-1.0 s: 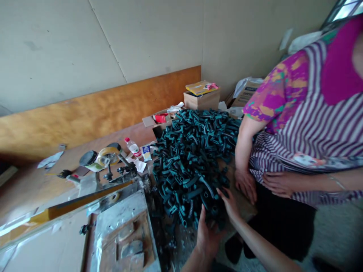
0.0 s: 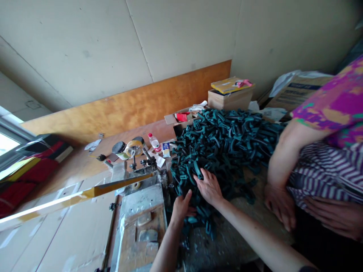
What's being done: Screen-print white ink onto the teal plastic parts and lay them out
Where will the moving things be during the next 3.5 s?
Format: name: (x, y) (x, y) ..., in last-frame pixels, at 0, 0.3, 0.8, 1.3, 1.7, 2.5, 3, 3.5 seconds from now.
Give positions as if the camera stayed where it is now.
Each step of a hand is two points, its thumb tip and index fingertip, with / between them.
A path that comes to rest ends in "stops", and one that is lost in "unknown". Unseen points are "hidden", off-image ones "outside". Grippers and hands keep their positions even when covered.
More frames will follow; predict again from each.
yellow-edged screen printing frame: (85, 195) (85, 195) (85, 195) (85, 195) (85, 195) (59, 213) (120, 248) (122, 244)
small ink squeegee: hidden hidden hidden hidden hidden hidden (134, 202) (144, 212)
teal plastic handle part: hidden hidden (204, 175) (180, 187) (141, 227) (145, 226) hidden hidden
bunch of teal plastic parts: (193, 187) (193, 192) (196, 196) hidden hidden hidden hidden hidden
left hand: (192, 190)/(193, 199) (187, 196)/(178, 188) (193, 207)/(182, 189) (122, 245)/(123, 231) (75, 262)/(86, 249) outside/(42, 219) (93, 262)/(99, 246) (96, 261)/(103, 246)
right hand: (199, 181)/(193, 174) (203, 181)/(194, 173) (199, 178)/(199, 170) (176, 190)/(175, 180) (137, 234)/(126, 235) (139, 240)/(141, 220) (131, 209)/(123, 196) (136, 214)/(136, 215)

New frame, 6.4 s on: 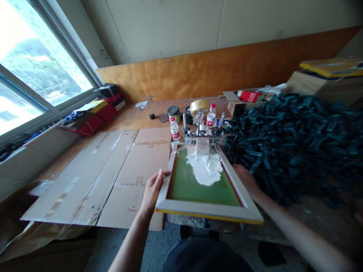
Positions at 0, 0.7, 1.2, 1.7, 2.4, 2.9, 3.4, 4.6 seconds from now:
yellow-edged screen printing frame: (204, 181) (200, 183) (201, 185) (210, 127) (206, 127) (206, 127) (204, 183) hidden
small ink squeegee: (202, 147) (211, 178) (202, 159) hidden hidden hidden (204, 148) (203, 159)
teal plastic handle part: hidden hidden hidden (206, 180) hidden hidden (145, 192) (145, 192)
teal plastic handle part: hidden hidden hidden hidden (265, 162) (210, 179) hidden hidden
left hand: (164, 170)/(170, 170) (174, 186)/(170, 179) (172, 183)/(168, 176) (157, 136)/(167, 135) unknown
right hand: (225, 168)/(221, 165) (213, 185)/(211, 189) (204, 164)/(199, 154) (214, 178)/(218, 179) (263, 159)/(263, 158) (217, 176)/(211, 173) (228, 167)/(223, 164) (203, 164)/(197, 153)

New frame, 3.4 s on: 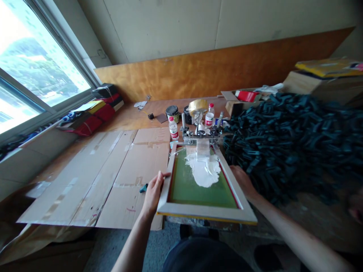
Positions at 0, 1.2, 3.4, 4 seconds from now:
small ink squeegee: (203, 147) (202, 159) (203, 146) (206, 185)
right hand: (226, 166)/(222, 163) (202, 163)/(196, 152) (225, 171)/(220, 167) (211, 184)/(208, 186)

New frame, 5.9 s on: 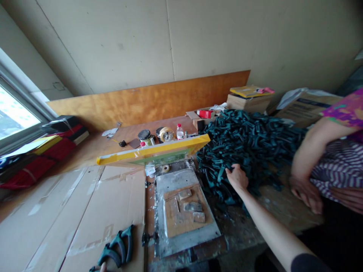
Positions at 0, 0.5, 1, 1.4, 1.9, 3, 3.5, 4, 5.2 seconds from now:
yellow-edged screen printing frame: (156, 153) (156, 153) (171, 204) (176, 210) (174, 210) (160, 156) (160, 156) (160, 156) (169, 204)
small ink squeegee: hidden hidden (175, 166) (175, 189) (183, 210) hidden hidden hidden (171, 166)
teal plastic handle part: (231, 170) (183, 205) hidden hidden hidden (160, 221) outside outside outside
right hand: (229, 168)/(232, 167) (190, 199)/(183, 199) (201, 182)/(198, 180) (180, 190)/(178, 191) (187, 208)/(182, 211) (172, 217)/(173, 218) (231, 179)/(232, 175) (222, 180)/(225, 175) unknown

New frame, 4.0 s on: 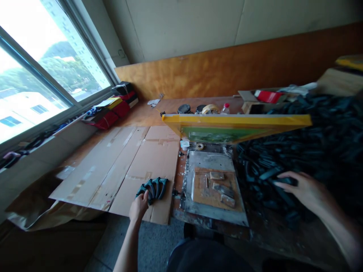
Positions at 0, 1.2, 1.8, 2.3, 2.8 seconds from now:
yellow-edged screen printing frame: (230, 128) (217, 178) (208, 184) (209, 185) (224, 156)
small ink squeegee: hidden (217, 145) (216, 185) (219, 178) (217, 135)
teal plastic handle part: (287, 181) hidden hidden hidden (218, 183)
left hand: (149, 190)/(149, 201) (173, 162)/(178, 162) (180, 184)/(178, 175) (181, 183)/(178, 175) (166, 143)/(178, 146)

